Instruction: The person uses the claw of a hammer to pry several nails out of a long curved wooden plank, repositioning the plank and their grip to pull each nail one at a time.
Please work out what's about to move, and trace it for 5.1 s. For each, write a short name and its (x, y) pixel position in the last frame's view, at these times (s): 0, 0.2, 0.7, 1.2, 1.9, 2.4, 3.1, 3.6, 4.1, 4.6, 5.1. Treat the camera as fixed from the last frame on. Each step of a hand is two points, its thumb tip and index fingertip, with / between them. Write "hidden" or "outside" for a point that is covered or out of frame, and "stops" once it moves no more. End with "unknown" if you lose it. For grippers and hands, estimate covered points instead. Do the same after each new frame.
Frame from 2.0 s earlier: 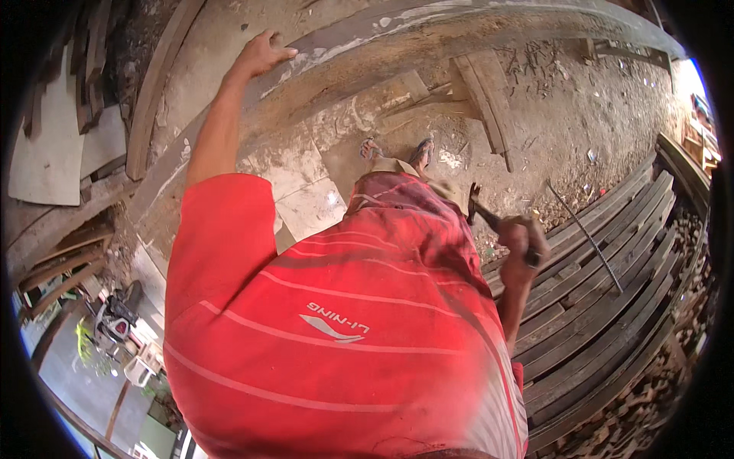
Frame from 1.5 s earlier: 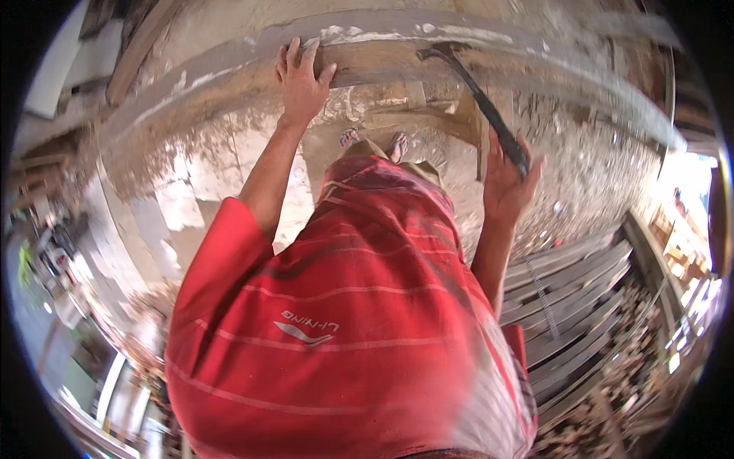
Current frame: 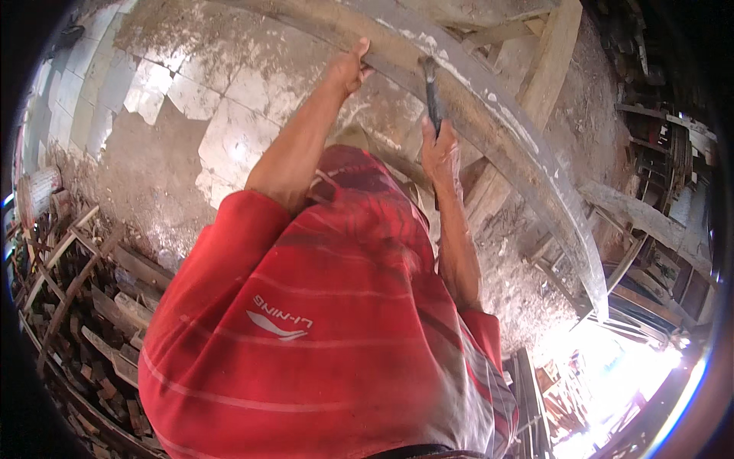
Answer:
claw hammer with black grip: (432, 98) (483, 142) (428, 113) (430, 108) (443, 104) (443, 168) (428, 161) (435, 141) (422, 126) (427, 124) (450, 134)
long gray wooden plank: (442, 80) (447, 89) (454, 84) (461, 92) (468, 101) (453, 93) (489, 133) (467, 105) (475, 107) (492, 116) (482, 97)
left hand: (366, 40)/(368, 47) (366, 41)/(367, 45) (369, 41)/(367, 46) (367, 41)/(366, 44) (359, 52)/(369, 64) (375, 59)/(397, 73) (385, 66)/(392, 74) (391, 67)/(394, 73) (382, 61)/(391, 67) (374, 51)/(382, 53) (374, 54)/(378, 56)
right hand: (427, 122)/(435, 125) (432, 135)/(442, 133) (429, 130)/(433, 130) (426, 125)/(435, 129) (433, 130)/(438, 137) (428, 187)/(428, 201) (419, 185)/(417, 197) (426, 157)/(423, 174) (401, 123)/(395, 143) (421, 124)/(400, 136) (429, 127)/(408, 134)

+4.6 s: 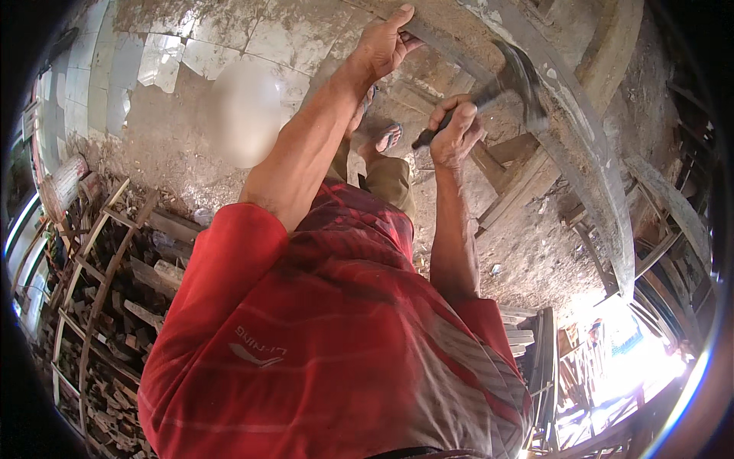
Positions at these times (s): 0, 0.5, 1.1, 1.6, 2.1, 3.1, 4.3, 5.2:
claw hammer with black grip: (476, 101) (502, 119) (459, 85) (453, 90) (445, 92) (433, 88) (453, 113) (459, 131)
long gray wooden plank: (550, 98) (540, 72) (533, 80) (536, 81) (501, 67) (501, 75) (483, 57) (530, 96)
left hand: (409, 8)/(419, 7) (410, 10)/(414, 10) (412, 14)/(419, 15) (408, 12)/(417, 19) (407, 17)/(414, 21) (405, 24)/(409, 31) (404, 19)/(411, 27) (379, 32)/(371, 52)
right hand: (468, 104)/(443, 110) (478, 111)/(452, 110) (450, 86)/(436, 106) (450, 89)/(429, 108) (437, 86)/(412, 98) (419, 79)/(405, 88) (433, 93)/(417, 92) (446, 136)/(425, 137)

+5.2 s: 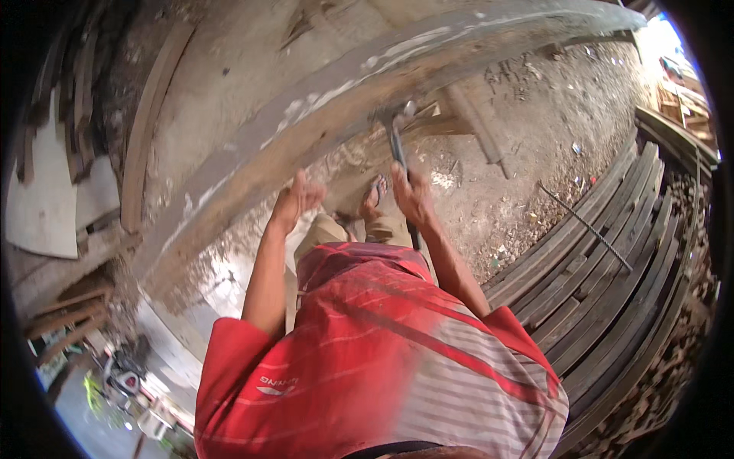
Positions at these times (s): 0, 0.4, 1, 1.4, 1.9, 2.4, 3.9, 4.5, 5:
claw hammer with black grip: (398, 151) (408, 153) (402, 148) (417, 150) (531, 208) (467, 121) (300, 128) (406, 76) (571, 171)
long gray wooden plank: (396, 71) (420, 54) (466, 32) (424, 64) (413, 95) (382, 105) (402, 99) (380, 102) (406, 70)
left hand: (299, 172)/(315, 180) (275, 121)/(260, 102) (272, 117)/(268, 105) (281, 148)/(275, 132) (324, 181)/(314, 150) (309, 144)/(282, 132) (296, 149)/(285, 136) (296, 152)/(284, 139) (476, 155)/(482, 127)
right hand: (394, 167)/(393, 178) (408, 167)/(408, 185) (402, 161)/(398, 174) (425, 183)/(424, 163) (520, 220)/(516, 196) (506, 78)/(498, 77) (251, 198)/(239, 184) (474, 23)/(459, 35) (639, 188)/(629, 184)

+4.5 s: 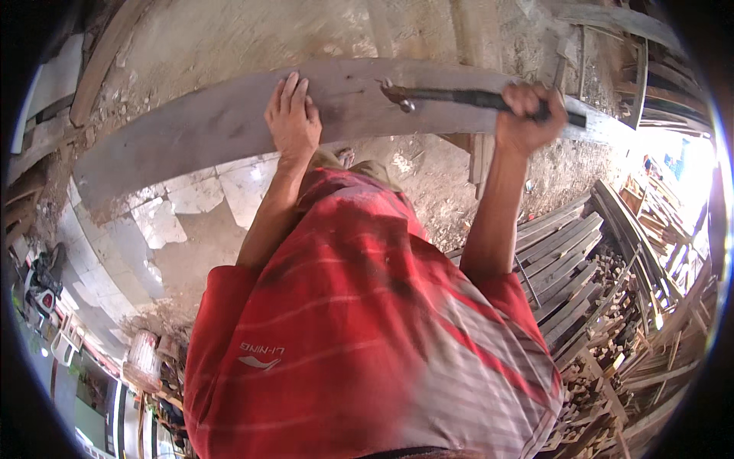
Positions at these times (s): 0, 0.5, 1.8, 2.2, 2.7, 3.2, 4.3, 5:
claw hammer with black grip: (470, 99) (543, 226) (577, 241) (593, 217) (616, 219) (640, 183) (645, 150) (648, 150)
long gray wooden plank: (413, 92) (405, 46) (405, 46) (405, 46) (405, 46) (405, 46) (612, 126) (610, 128)
left hand: (307, 100)/(302, 82) (472, 175)/(487, 156) (528, 102)/(523, 81) (530, 95)/(524, 78) (589, 125)/(594, 112) (590, 124)/(594, 114) (607, 126)/(611, 117) (607, 125)/(610, 115)
right hand: (551, 100)/(535, 100) (585, 260)/(579, 255) (588, 240)/(584, 244) (602, 217)/(598, 219) (622, 219)/(619, 219) (646, 186)/(644, 186) (646, 146)/(645, 144) (652, 144)/(649, 145)

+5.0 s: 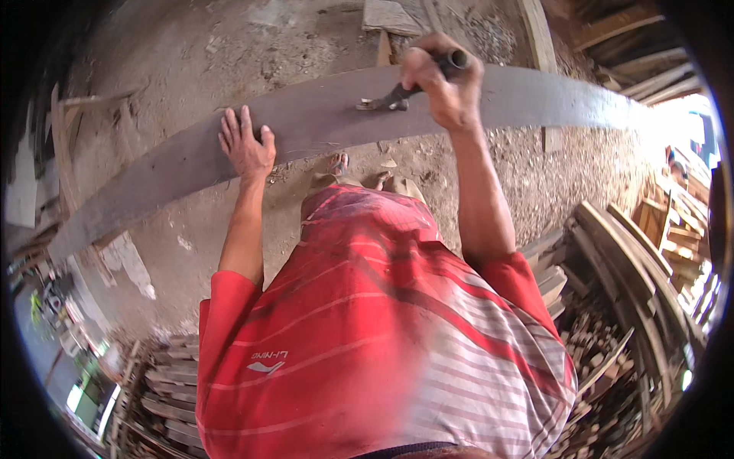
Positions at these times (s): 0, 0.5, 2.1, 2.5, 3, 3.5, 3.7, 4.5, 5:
claw hammer with black grip: (407, 88) (397, 97) (446, 142) (449, 211) (448, 217) (470, 207) (538, 234) (466, 183) (384, 181)
long gray wooden plank: (327, 115) (326, 115) (310, 119) (296, 89) (283, 73) (282, 76) (289, 77) (315, 118) (297, 128)
left hand: (266, 126)/(242, 106) (265, 115)/(233, 105) (263, 172)/(272, 130) (223, 139)/(248, 97) (217, 111)/(226, 94) (216, 118)/(237, 93) (215, 126)/(238, 98) (261, 173)/(271, 136) (267, 169)/(272, 136)
right hand: (408, 49)/(408, 63) (323, 99)/(319, 81) (397, 126)/(411, 137) (425, 194)/(429, 203) (433, 194)/(432, 202) (500, 227)/(486, 213) (541, 359)/(545, 277) (459, 209)/(448, 211) (388, 200)/(371, 207)

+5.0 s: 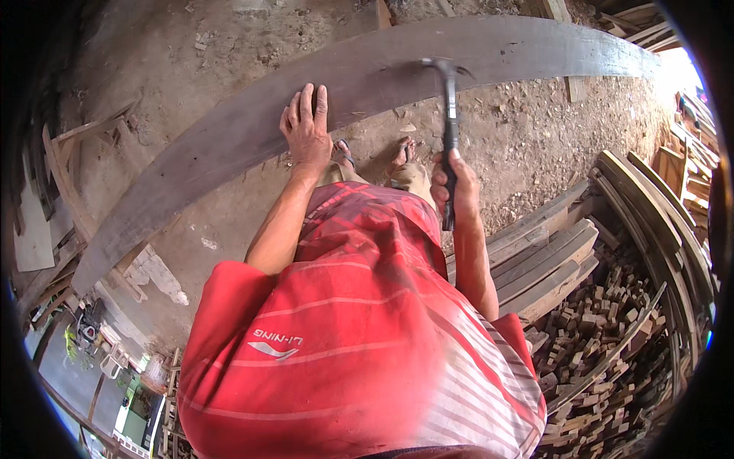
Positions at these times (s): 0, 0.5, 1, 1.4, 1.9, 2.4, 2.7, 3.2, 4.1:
claw hammer with black grip: (451, 132) (440, 128) (512, 142) (530, 165) (515, 171) (535, 142) (523, 141) (442, 115) (402, 36)
long gray wooden plank: (356, 78) (353, 76) (345, 64) (336, 35) (358, 25) (453, 50) (383, 70) (332, 86) (332, 86)
left hand: (317, 125)/(325, 88) (318, 124)/(326, 86) (301, 124)/(315, 75) (272, 91)/(294, 53) (265, 76)/(290, 46) (310, 135)/(321, 89) (340, 130)/(335, 86) (438, 125)/(425, 87) (427, 39)/(403, 33)
right hand: (456, 151)/(438, 159) (435, 158)/(427, 169) (481, 186)/(487, 172) (502, 197)/(502, 186) (486, 201)/(488, 199) (509, 187)/(530, 167) (541, 186)/(522, 177) (462, 140)/(438, 109) outside/(437, 15)

